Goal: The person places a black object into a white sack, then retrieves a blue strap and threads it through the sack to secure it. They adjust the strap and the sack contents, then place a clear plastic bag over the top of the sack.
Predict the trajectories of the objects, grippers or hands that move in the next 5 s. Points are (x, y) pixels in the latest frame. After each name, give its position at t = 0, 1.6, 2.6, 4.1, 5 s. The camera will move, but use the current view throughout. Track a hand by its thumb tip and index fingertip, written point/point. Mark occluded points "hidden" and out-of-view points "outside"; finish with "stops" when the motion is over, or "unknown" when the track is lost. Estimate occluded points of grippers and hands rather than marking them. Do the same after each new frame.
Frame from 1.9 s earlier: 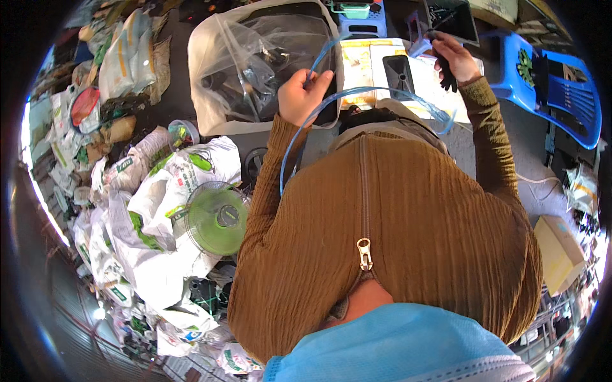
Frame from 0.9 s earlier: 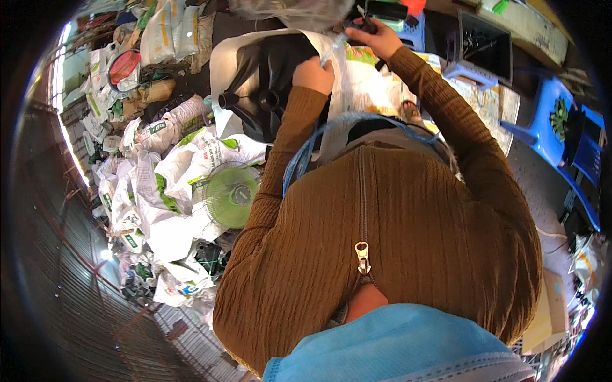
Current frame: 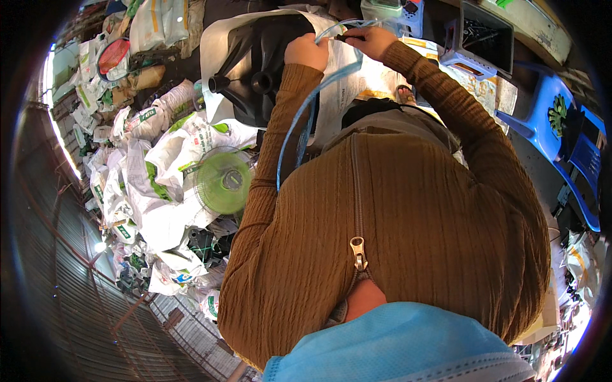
blue plastic strap: (306, 103) (302, 119) (269, 130) (303, 107) (264, 139)
small black cutting tool: (346, 37) (350, 96) (407, 62) hidden hidden
white woven sack: (277, 72) (280, 87) (261, 92) (290, 81) (309, 78)
left hand: (328, 39)/(314, 45) (330, 102)/(320, 99) (280, 103)/(279, 99) (219, 39)/(217, 42) (222, 91)/(220, 91)
right hand: (347, 41)/(346, 37) (350, 99)/(348, 92) (409, 69)/(404, 60) (243, 30)/(249, 29) (244, 94)/(251, 91)

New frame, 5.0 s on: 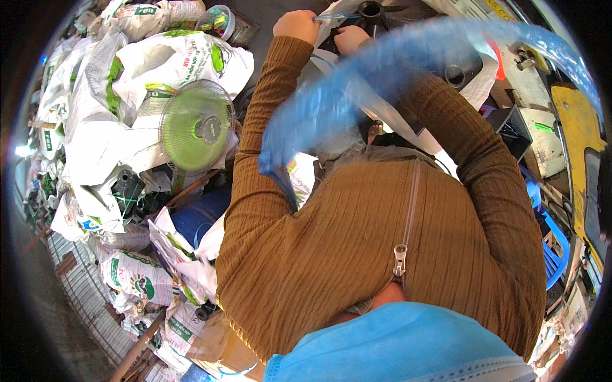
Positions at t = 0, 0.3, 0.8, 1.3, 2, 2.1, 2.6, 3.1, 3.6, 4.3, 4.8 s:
blue plastic strap: (320, 103) (285, 80) (316, 43) (339, 143) (381, 112) (405, 131) (449, 91) (445, 90) (403, 167) (360, 250) (323, 291)
small black cutting tool: hidden hidden hidden hidden (385, 46) (440, 55) (496, 161) (494, 144) hidden hidden hidden
white woven sack: (406, 81) (408, 72) (406, 78) (409, 62) (385, 57) stops
left hand: (322, 21)/(312, 18) (324, 21)/(316, 17) (316, 19)/(311, 17) (322, 22)/(314, 20) (324, 2)/outside outside (462, 94)/(460, 93) (461, 106)/(454, 103) (427, 119)/(419, 116) (309, 192)/(305, 188) (322, 185)/(318, 181)
right hand: (334, 43)/(337, 46) (332, 36)/(330, 47) (333, 41)/(335, 40) (324, 38)/(326, 42) (388, 58)/(379, 40) (453, 78)/(441, 58) (501, 155)/(498, 154) (501, 140)/(497, 141) (474, 134)/(469, 131) (362, 195)/(349, 193) (308, 136)/(302, 138)

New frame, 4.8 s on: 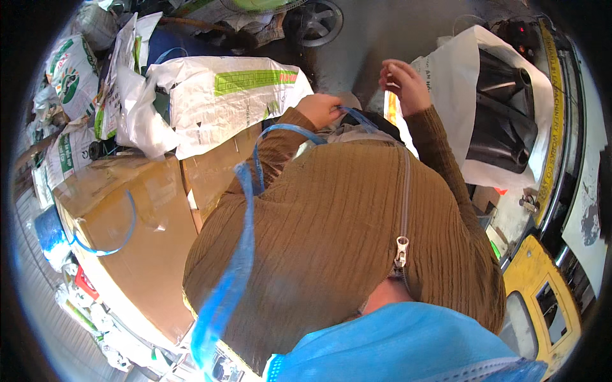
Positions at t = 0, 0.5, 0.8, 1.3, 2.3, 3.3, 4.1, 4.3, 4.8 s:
blue plastic strap: (247, 210) (165, 145) (204, 63) outside (350, 167) (459, 217) (525, 125) (502, 133) (522, 121)
white woven sack: (469, 110) (469, 110) (469, 110) (469, 110) (469, 110) (469, 110) (469, 110) (470, 87) (465, 92)
left hand: (343, 112)/(339, 106) (293, 45)/(289, 48) (313, 2)/(310, 7) (369, 40)/(361, 38) (367, 156)/(358, 153) (502, 200)/(497, 197) (527, 159)/(525, 154) (507, 154)/(508, 149) (503, 162)/(503, 157)
right hand: (392, 68)/(383, 64) outside (357, 14)/(355, 16) (382, 146)/(379, 147) (405, 159)/(400, 156) (499, 213)/(505, 212) (500, 180)/(505, 171) (501, 177)/(503, 174) (500, 165)/(504, 162)

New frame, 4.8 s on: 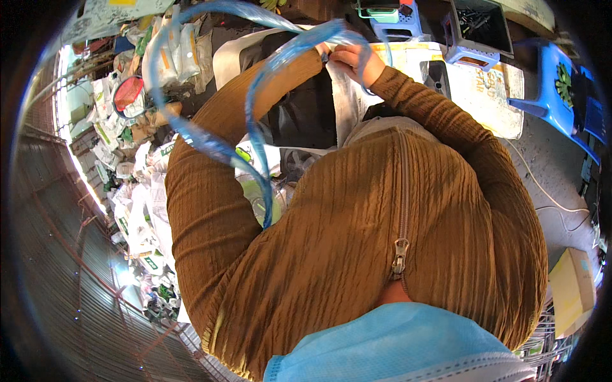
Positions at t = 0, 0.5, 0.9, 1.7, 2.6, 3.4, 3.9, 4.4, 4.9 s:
blue plastic strap: (268, 72) (294, 92) (264, 95) (282, 107) (356, 146) (382, 123) (387, 125) (363, 120) (339, 102)
white woven sack: (301, 95) (304, 95) (299, 97) (294, 92) (292, 93) (295, 87) (300, 89) (290, 90) (285, 80)
left hand: (335, 51)/(331, 50) (336, 60)/(336, 59) (339, 62)/(340, 60) (341, 67)/(343, 64) (328, 67)/(326, 63) (335, 41)/(343, 41) (341, 46)/(349, 47) (333, 41)/(342, 41) (330, 38)/(319, 38)
right hand: (335, 65)/(328, 60) (346, 67)/(353, 54) (335, 65)/(340, 59) (322, 77)/(325, 70) (361, 47)/(363, 44) (343, 25)/(342, 23) (380, 28)/(383, 26) (327, 33)/(321, 32) (324, 29)/(328, 29)

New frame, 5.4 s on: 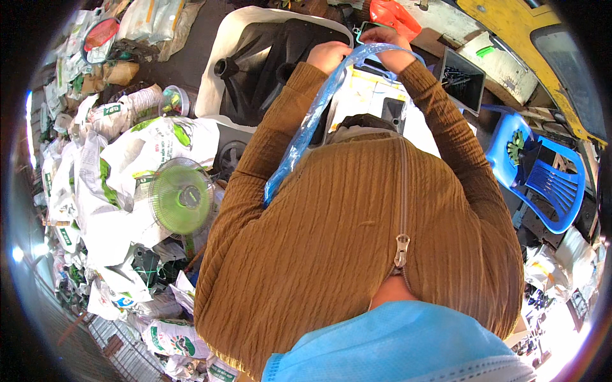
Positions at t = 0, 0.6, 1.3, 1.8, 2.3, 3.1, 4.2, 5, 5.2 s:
blue plastic strap: (320, 105) (306, 100) (306, 99) (330, 105) (326, 104) (297, 87) (287, 112) (289, 160) (302, 183)
white woven sack: (273, 72) (271, 74) (271, 76) (265, 71) (266, 70) (270, 70) (278, 70) (276, 92) (278, 94)
left hand: (341, 53)/(347, 53) (338, 53)/(338, 48) (339, 46)/(341, 49) (349, 52)/(345, 49) (341, 45)/(335, 36) (338, 45)/(344, 47) (315, 70)/(313, 65) (279, 179)/(271, 183) (280, 179)/(274, 181)
right hand: (361, 45)/(359, 39) (364, 54)/(359, 50) (369, 54)/(367, 46) (349, 44)/(346, 38) (348, 35)/(347, 37) (354, 54)/(354, 43) (359, 73)/(357, 76) (405, 97)/(415, 94) (404, 87)/(411, 89)

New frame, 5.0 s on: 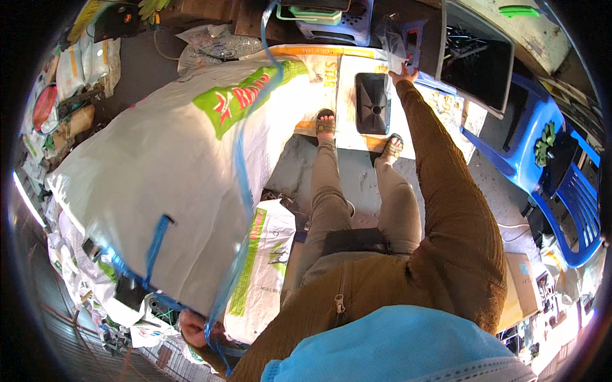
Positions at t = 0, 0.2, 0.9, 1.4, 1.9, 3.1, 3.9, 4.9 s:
blue plastic strap: (244, 205) (265, 230) (380, 257) (280, 187) (233, 164) stops
clear plastic bag: (392, 40) (388, 32) (457, 83) hidden hidden (56, 267) (101, 210) (114, 200)
white woven sack: (172, 181) (175, 182) (139, 233) stops
left hand: (211, 311)/(206, 313) (211, 312)/(208, 311) (279, 331)/(271, 322) (291, 338)/(310, 314) (82, 354)/(77, 353) (52, 294)/(45, 278) (92, 253)/(67, 217) (102, 200)/(97, 198)
right hand: (385, 71)/(400, 63) (381, 57)/(393, 55) unknown

